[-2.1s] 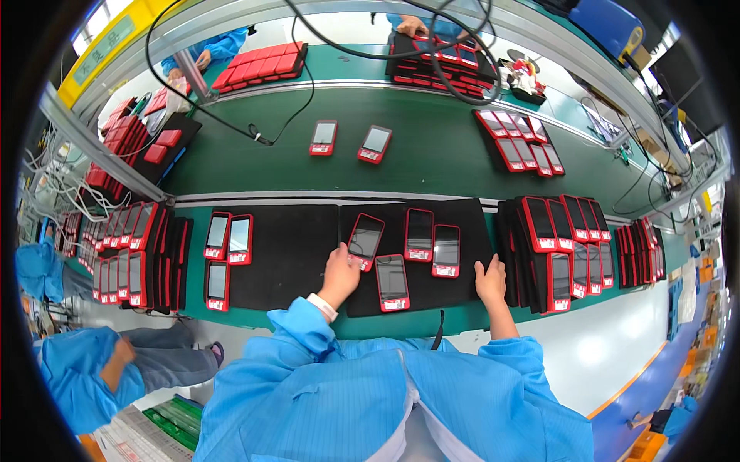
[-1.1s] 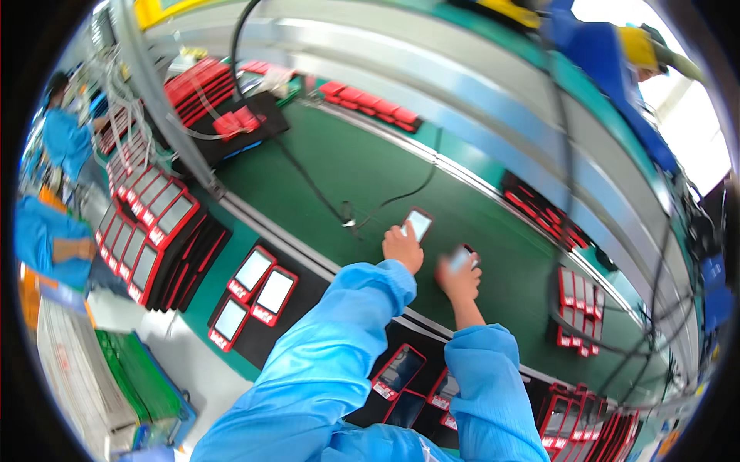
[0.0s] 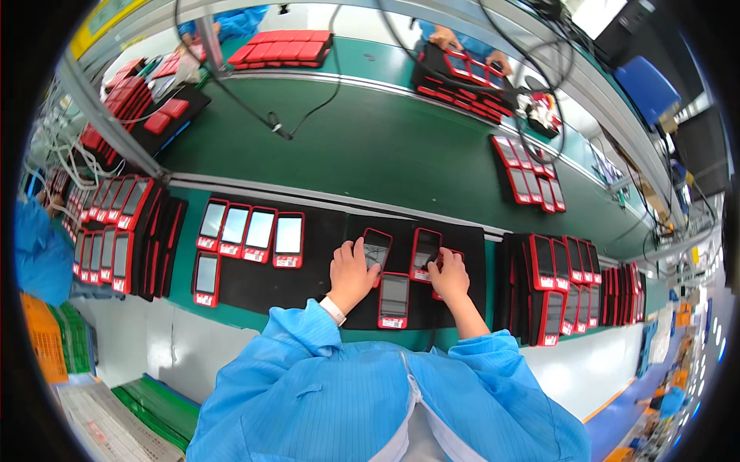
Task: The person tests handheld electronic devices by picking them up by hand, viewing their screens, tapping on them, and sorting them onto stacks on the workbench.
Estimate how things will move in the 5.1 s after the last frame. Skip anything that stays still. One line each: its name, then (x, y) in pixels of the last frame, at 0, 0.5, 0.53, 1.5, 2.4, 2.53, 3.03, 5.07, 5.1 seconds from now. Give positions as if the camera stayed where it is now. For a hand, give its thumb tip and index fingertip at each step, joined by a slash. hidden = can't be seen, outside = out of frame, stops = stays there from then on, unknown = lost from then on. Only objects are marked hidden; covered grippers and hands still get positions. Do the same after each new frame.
red handheld device: (425, 254) (418, 246) (415, 244) stops
left hand: (373, 266)/(359, 237) (373, 253)/(350, 222) (372, 249)/(349, 221) (386, 250)/(366, 235) stops
right hand: (426, 263)/(440, 246) (401, 256)/(432, 230) (398, 257)/(427, 230) (415, 243)/(411, 236) (428, 245)/(418, 240) stops

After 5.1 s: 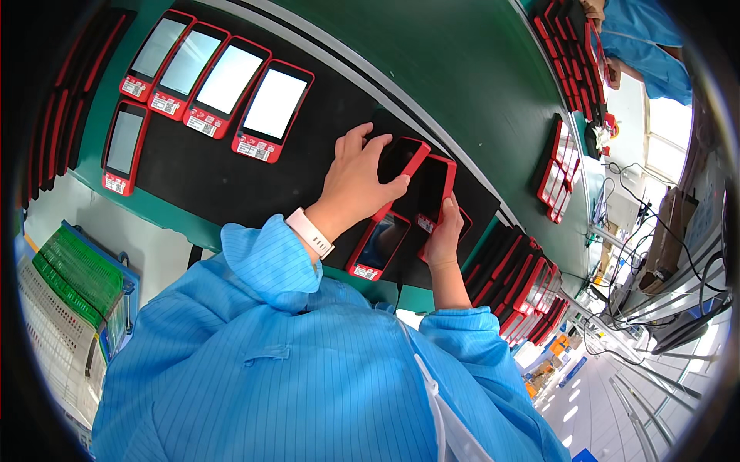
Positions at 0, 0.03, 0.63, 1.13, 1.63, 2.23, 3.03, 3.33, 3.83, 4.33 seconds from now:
red handheld device: (399, 174) (399, 175) (397, 174) (388, 174) (387, 173) hidden hidden (390, 175) (389, 160) (380, 145)
red handheld device: (435, 193) (435, 193) (434, 193) (429, 193) (427, 192) (431, 194) (433, 194) (429, 193) (415, 166) (395, 152)
right hand: (446, 198)/(435, 180) (446, 198)/(435, 180) (446, 199)/(434, 182) (439, 197)/(431, 179) (438, 198)/(430, 179) (442, 200)/(432, 182) (444, 201)/(432, 183) (440, 199)/(433, 181) (410, 181)/(423, 164) (376, 169)/(407, 156)

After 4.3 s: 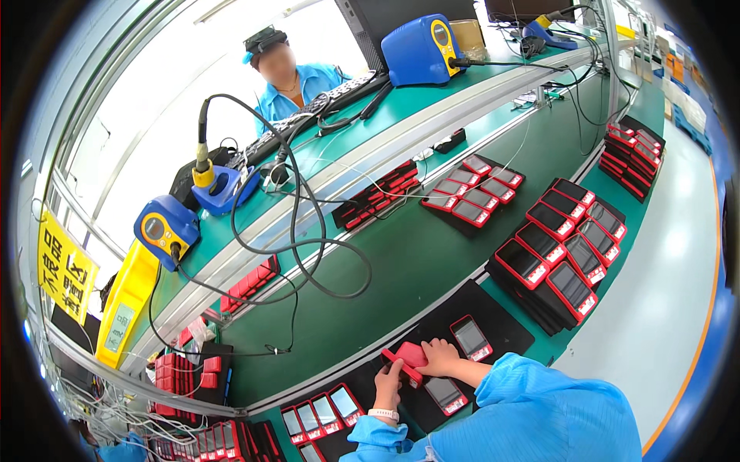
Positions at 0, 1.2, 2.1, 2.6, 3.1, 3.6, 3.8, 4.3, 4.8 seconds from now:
red handheld device: (398, 365) (382, 419) (379, 423) (398, 413) (388, 428) outside (338, 450) (303, 384) (310, 375)
red handheld device: (413, 355) (412, 386) (414, 388) (472, 346) (448, 362) (376, 380) (362, 361) (334, 314) (342, 308)
black foam mat with red devices: (335, 427) (335, 427) (335, 427) (335, 427) (335, 427) (335, 421) (325, 408) (298, 350) (299, 328)
left hand: (399, 360)/(399, 362) (346, 415)/(399, 402) (348, 423)/(385, 406) (371, 410)/(396, 402) (359, 426)/(383, 416) outside/(344, 455) (317, 451)/(332, 438) (283, 383)/(297, 373) (291, 371)/(306, 363)
right hand: (415, 370)/(423, 345) (421, 377)/(399, 392) (424, 376)/(406, 391) (480, 337)/(464, 349) (453, 348)/(439, 363) (375, 368)/(372, 380) (361, 350)/(357, 360) (330, 306)/(331, 314) (344, 296)/(337, 306)

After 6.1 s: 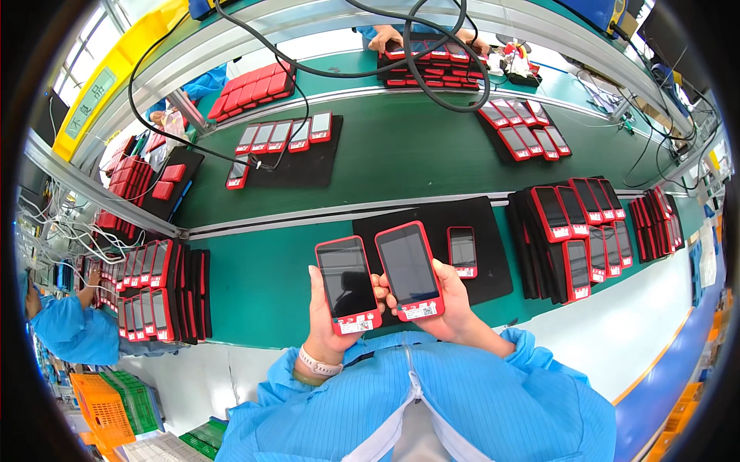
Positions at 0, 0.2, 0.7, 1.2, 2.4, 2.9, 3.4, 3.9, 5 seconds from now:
red handheld device: (348, 284) (348, 285) (348, 285) (357, 257) (355, 243) (365, 241) (360, 236) (373, 235) (374, 238)
red handheld device: (409, 271) (410, 271) (412, 271) (427, 239) (411, 225) (412, 225) (406, 223) (419, 224) (422, 224)
left hand: (307, 266)/(372, 274) (306, 267)/(372, 274) (306, 265)/(376, 276) (337, 239)/(358, 244) (368, 248)/(341, 236) (376, 250)/(350, 236) (371, 247)/(351, 238) (383, 246)/(360, 233) (383, 248)/(359, 232)
right hand: (434, 256)/(388, 269) (436, 255)/(388, 268) (439, 259)/(393, 268) (441, 228)/(424, 231) (405, 238)/(422, 213) (407, 240)/(420, 219) (402, 237)/(415, 218) (414, 236)/(427, 219) (414, 236)/(428, 219)

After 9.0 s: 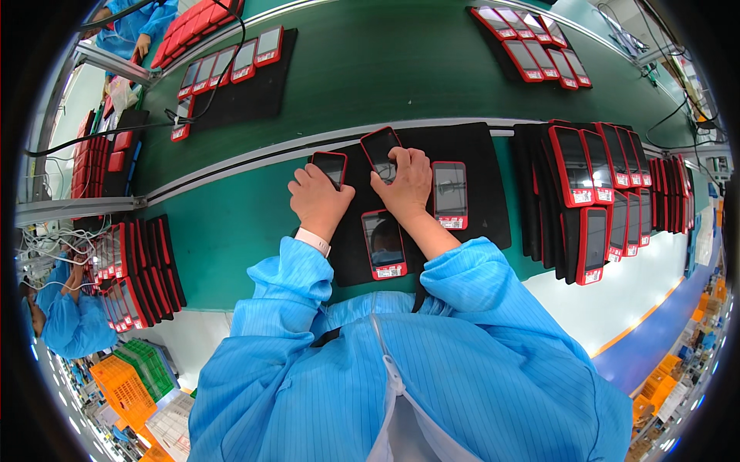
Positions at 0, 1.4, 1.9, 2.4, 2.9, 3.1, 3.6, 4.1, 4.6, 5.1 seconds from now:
red handheld device: (327, 176) (328, 193) stops
red handheld device: (384, 156) (399, 171) stops
red handheld device: (384, 244) (377, 235) (377, 232) (379, 238) (393, 246) (380, 242) (400, 262) (403, 291) (403, 300) (403, 305)
red handheld device: (449, 194) (448, 207) (458, 199) (449, 226) (437, 236) (442, 228) (449, 250) (457, 288) (454, 297) (454, 297)
left hand: (343, 190)/(312, 175) (375, 225)/(376, 231) (364, 216)/(377, 213) (347, 216)/(391, 221) (361, 213)/(392, 207) (358, 217)/(377, 212) (380, 224)/(403, 227) (400, 250)/(407, 251) (404, 264)/(405, 263) (402, 267)/(405, 266)
right hand: (377, 176)/(392, 154) (452, 202)/(443, 198) (465, 192)/(447, 187) (465, 202)/(427, 208) (457, 217)/(423, 214) (455, 215)/(422, 216) (475, 224)/(431, 227) (484, 284)/(441, 257) (482, 294)/(433, 262) (486, 295)/(432, 263)

